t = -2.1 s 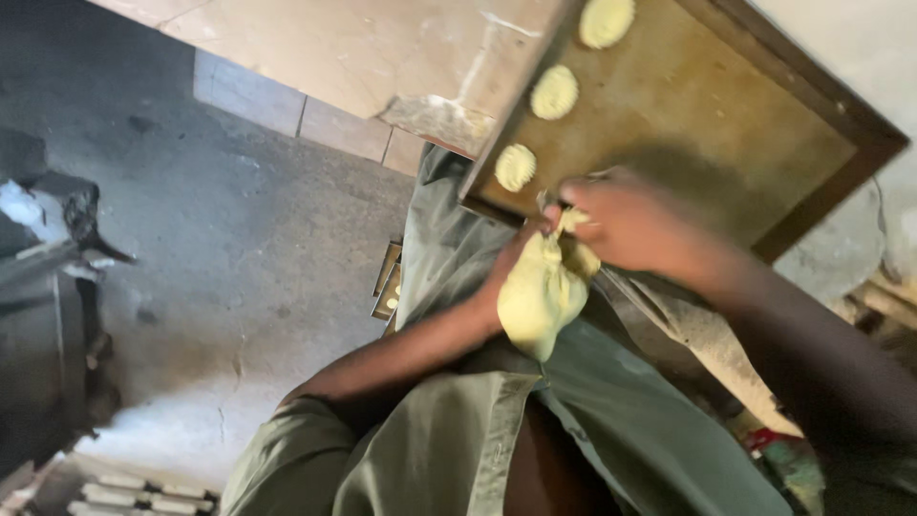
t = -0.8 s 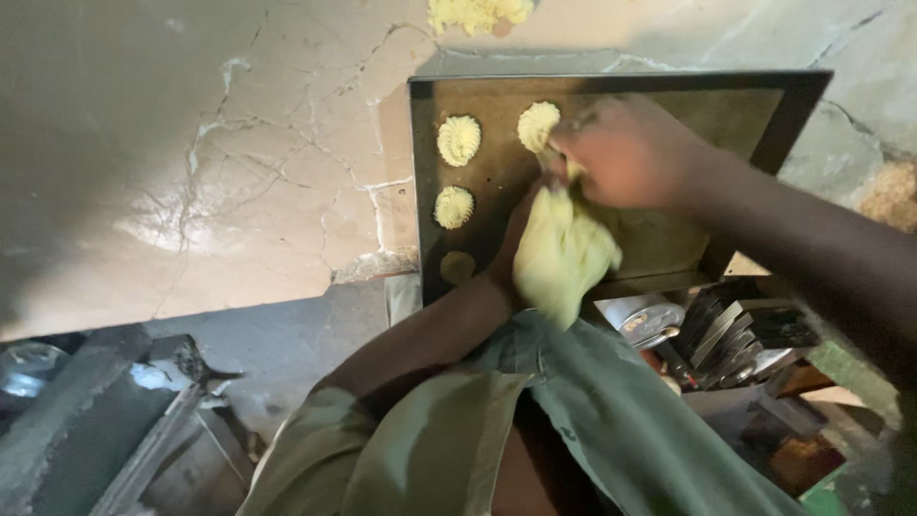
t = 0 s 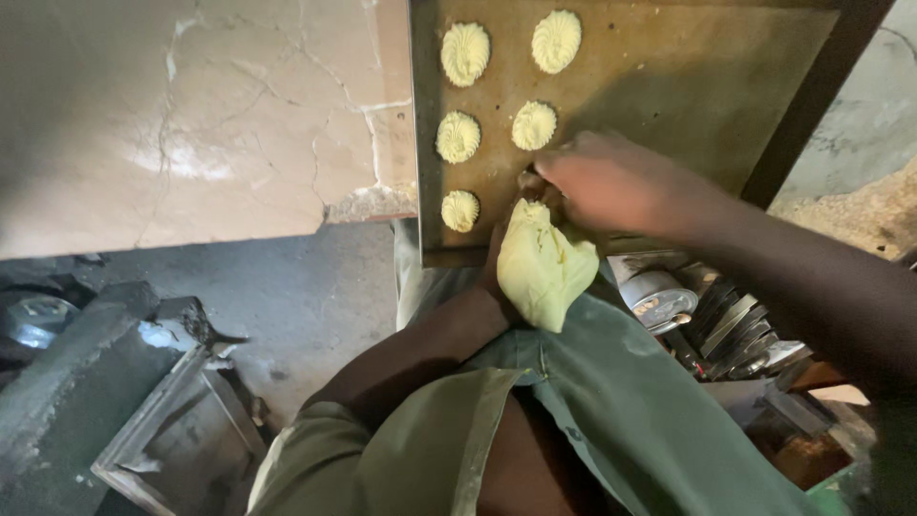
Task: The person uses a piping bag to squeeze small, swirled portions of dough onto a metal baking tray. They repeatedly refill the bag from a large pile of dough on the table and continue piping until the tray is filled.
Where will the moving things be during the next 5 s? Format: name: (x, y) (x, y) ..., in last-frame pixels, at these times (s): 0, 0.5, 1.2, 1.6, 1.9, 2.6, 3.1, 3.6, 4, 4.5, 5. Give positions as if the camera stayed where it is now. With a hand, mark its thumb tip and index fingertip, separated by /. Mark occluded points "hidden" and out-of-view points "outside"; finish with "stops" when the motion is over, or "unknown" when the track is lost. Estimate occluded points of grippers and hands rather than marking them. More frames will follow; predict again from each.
lump of yellow dough: (543, 268) (552, 307) (602, 231) (660, 173) (646, 189) (605, 258) (599, 294) (646, 246) (695, 201) (717, 193) (694, 232)
metal piping nozzle: (532, 182) (551, 220) (620, 144) (641, 72) (633, 89) (606, 175) (587, 217) (653, 169) (699, 99) (693, 90) (662, 142)
left hand: (538, 209)/(562, 216) (548, 231)/(574, 238) (619, 154)/(637, 174) (647, 84)/(668, 99) (639, 109)/(660, 122) (601, 188)/(625, 196) (584, 221)/(608, 223) (652, 184)/(678, 194) (715, 110)/(717, 121) (704, 103)/(723, 119) (666, 155)/(695, 168)
right hand: (555, 207)/(543, 185) (588, 257)/(566, 206) (654, 180)/(648, 144) (696, 68)/(659, 43) (676, 86)/(665, 74) (649, 191)/(626, 173) (617, 231)/(601, 198) (696, 237)/(712, 174) (746, 136)/(729, 106) (719, 108)/(721, 94) (682, 156)/(677, 136)

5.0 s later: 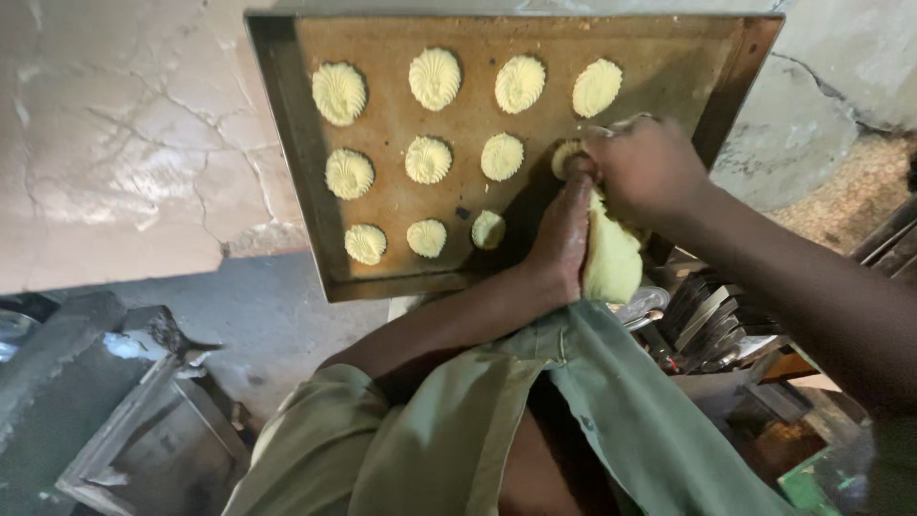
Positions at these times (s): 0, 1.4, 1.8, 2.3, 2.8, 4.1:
lump of yellow dough: (612, 255) (625, 255) (690, 201) (693, 226) (677, 250) (621, 284)
metal piping nozzle: (579, 163) (639, 176) (679, 105) (669, 122) (637, 164) (609, 213)
left hand: (581, 178)/(613, 189) (638, 185)/(659, 200) (689, 116)/(708, 133) (681, 128)/(708, 144) (649, 172)/(681, 184) (620, 227)/(641, 219)
right hand: (598, 179)/(593, 158) (677, 238)/(690, 184) (723, 142)/(716, 129) (697, 163)/(699, 132) (641, 171)/(660, 160) (666, 342)/(694, 291)

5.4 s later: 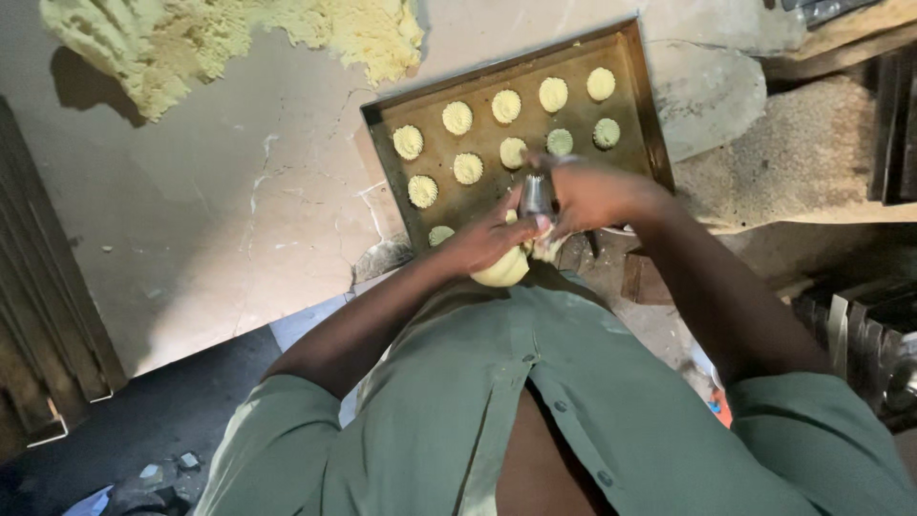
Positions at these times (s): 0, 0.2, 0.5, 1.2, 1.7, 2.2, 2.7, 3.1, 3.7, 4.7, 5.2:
metal baking tray: (516, 151) (516, 151) (516, 151) (516, 151) (516, 151) (502, 163) (562, 294) (598, 415) (627, 420) hidden hidden
lump of yellow dough: (503, 264) (511, 245) (546, 221) (638, 223) (587, 200) (497, 253) (532, 288) (643, 384) (658, 386) (357, 327) (238, 371)
metal piping nozzle: (536, 195) (530, 176) (534, 153) (651, 171) (591, 147) (533, 226) (571, 265) (669, 360) (674, 360) (341, 268) (182, 339)
left hand: (540, 221)/(530, 184) (536, 195)/(524, 163) (542, 167)/(540, 144) (646, 172)/(685, 189) (586, 156)/(618, 166) (515, 192)/(545, 235) (556, 268)/(575, 283) (667, 383)/(652, 366) (678, 386)/(658, 361) (355, 285)/(358, 259) (193, 343)/(199, 322)
right hand: (543, 246)/(516, 191) (551, 206)/(546, 160) (574, 153)/(561, 144) (666, 205)/(624, 118) (639, 151)/(638, 117) (640, 162)/(650, 167) (575, 388)/(580, 383) (582, 444)/(580, 445) (590, 428)/(575, 425) (368, 276)/(353, 248) unknown

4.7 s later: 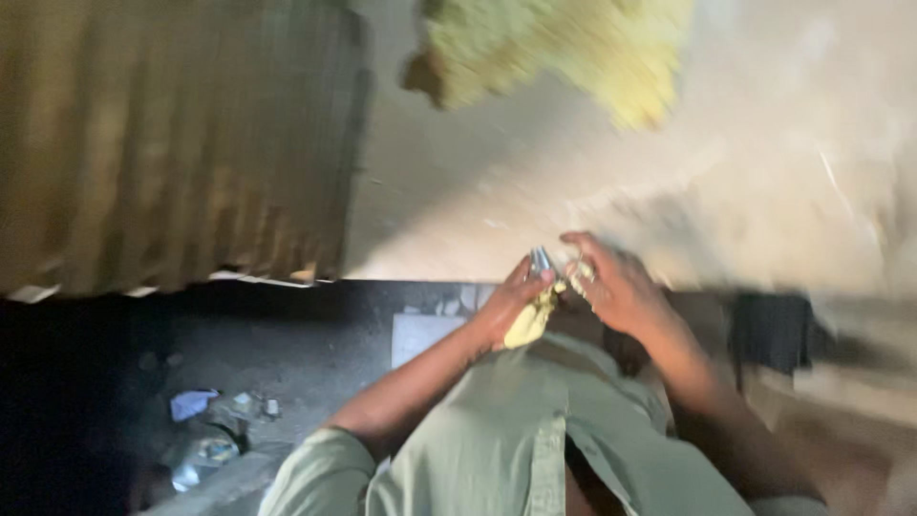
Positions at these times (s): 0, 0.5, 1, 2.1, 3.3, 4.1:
lump of yellow dough: (530, 318) (433, 305) (422, 322) (614, 285) (677, 238) (687, 301)
metal piping nozzle: (540, 262) (411, 260) (397, 282) (584, 241) (634, 203) (638, 268)
left hand: (553, 277)/(551, 264) (419, 265)/(426, 254) (400, 288)/(412, 285) (573, 243)/(622, 245) (634, 201)/(659, 196) (646, 272)/(666, 266)

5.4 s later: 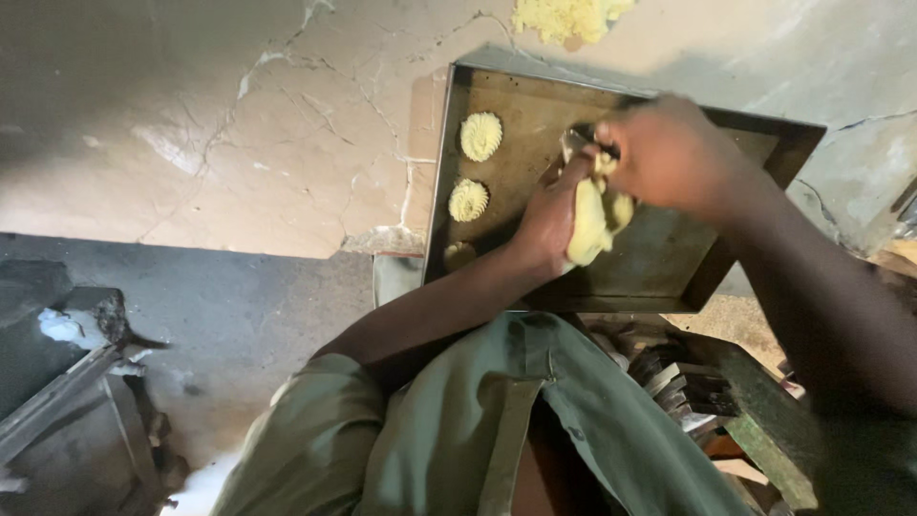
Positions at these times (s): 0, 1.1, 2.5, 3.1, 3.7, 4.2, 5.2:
lump of yellow dough: (592, 222) (564, 295) (601, 295) (635, 228) (611, 268) (608, 299) (625, 340)
metal piping nozzle: (575, 145) (554, 229) (606, 236) (615, 159) (587, 207) (595, 239) hidden
left hand: (581, 157)/(596, 162) (554, 233)/(578, 243) (602, 242)/(631, 253) (634, 154)/(657, 170) (608, 204)/(625, 219) (600, 243)/(617, 254) (623, 261)/(653, 258)
right hand: (616, 180)/(608, 165) (581, 254)/(563, 216) (642, 291)/(646, 247) (662, 160)/(648, 151) (619, 207)/(610, 199) (621, 263)/(605, 234) (632, 343)/(628, 300)

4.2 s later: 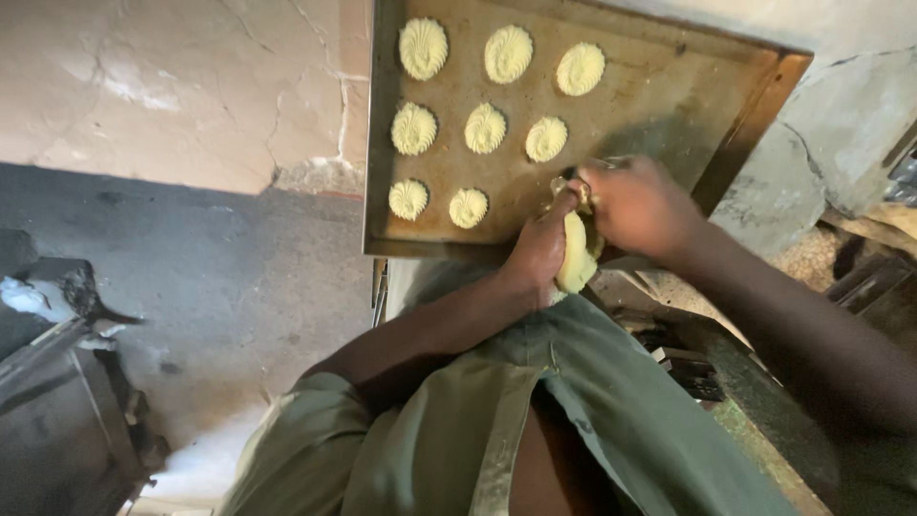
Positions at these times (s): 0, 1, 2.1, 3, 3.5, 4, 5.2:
lump of yellow dough: (576, 254) (591, 294) (647, 207) (596, 262) (580, 288) (593, 267) (600, 174)
metal piping nozzle: (563, 188) hidden (639, 119) (603, 196) (577, 217) (596, 216) (627, 107)
left hand: (569, 193)/(588, 206) (591, 211)/(624, 208) (651, 117)/(675, 132) (605, 201)/(627, 210) (585, 222)/(605, 222) (600, 227)/(626, 233) (617, 128)/(634, 149)
right hand: (589, 212)/(574, 181) (596, 294)/(590, 243) (662, 140)/(660, 121) (621, 226)/(617, 190) (602, 229)/(598, 217) (632, 297)/(636, 246) (684, 180)/(718, 131)

